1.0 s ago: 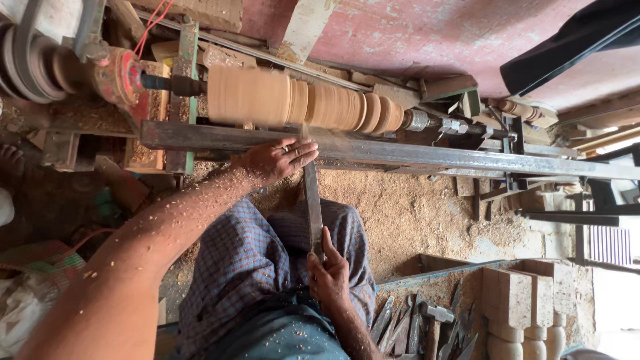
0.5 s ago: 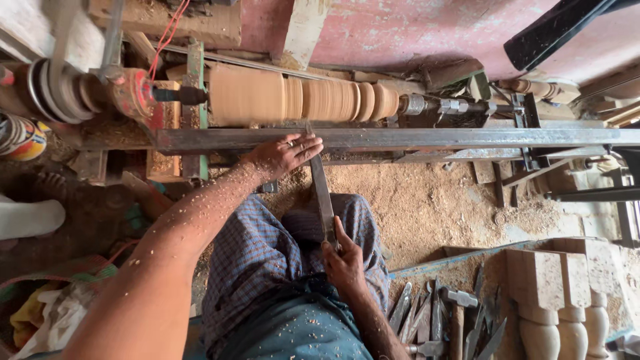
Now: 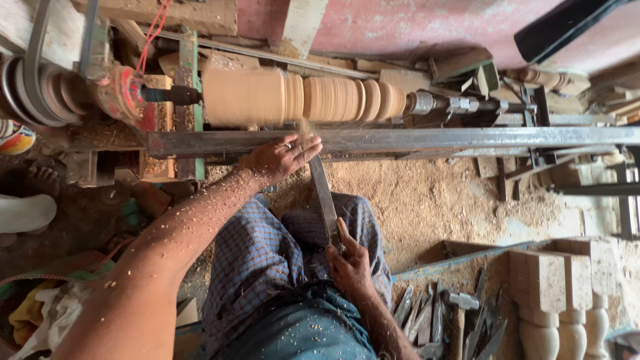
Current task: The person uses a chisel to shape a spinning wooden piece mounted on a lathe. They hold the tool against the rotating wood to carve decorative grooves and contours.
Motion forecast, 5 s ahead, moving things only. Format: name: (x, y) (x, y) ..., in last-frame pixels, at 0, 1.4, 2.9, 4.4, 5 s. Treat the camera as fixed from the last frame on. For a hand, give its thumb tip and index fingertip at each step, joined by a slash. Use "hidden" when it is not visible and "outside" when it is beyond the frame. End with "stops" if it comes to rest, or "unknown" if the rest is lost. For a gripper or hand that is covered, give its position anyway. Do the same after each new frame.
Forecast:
long flat steel chisel: (325, 198) (325, 196) (338, 196) (351, 194) (343, 200)
left hand: (297, 159)/(319, 147) (291, 150)/(323, 147) (321, 145)/(347, 143) (320, 145)/(348, 142) (321, 146)/(349, 137)
right hand: (329, 250)/(339, 221) (327, 257)/(338, 230) (335, 251)/(349, 227) (356, 248)/(364, 223) (341, 252)/(352, 228)

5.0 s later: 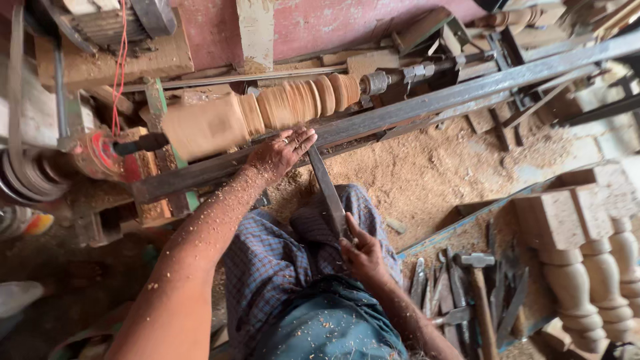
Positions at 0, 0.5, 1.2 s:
left hand: (292, 146)/(315, 128) (293, 152)/(317, 146) (285, 148)/(310, 137)
right hand: (339, 240)/(346, 214) (345, 248)/(354, 218) (360, 231)/(358, 203)

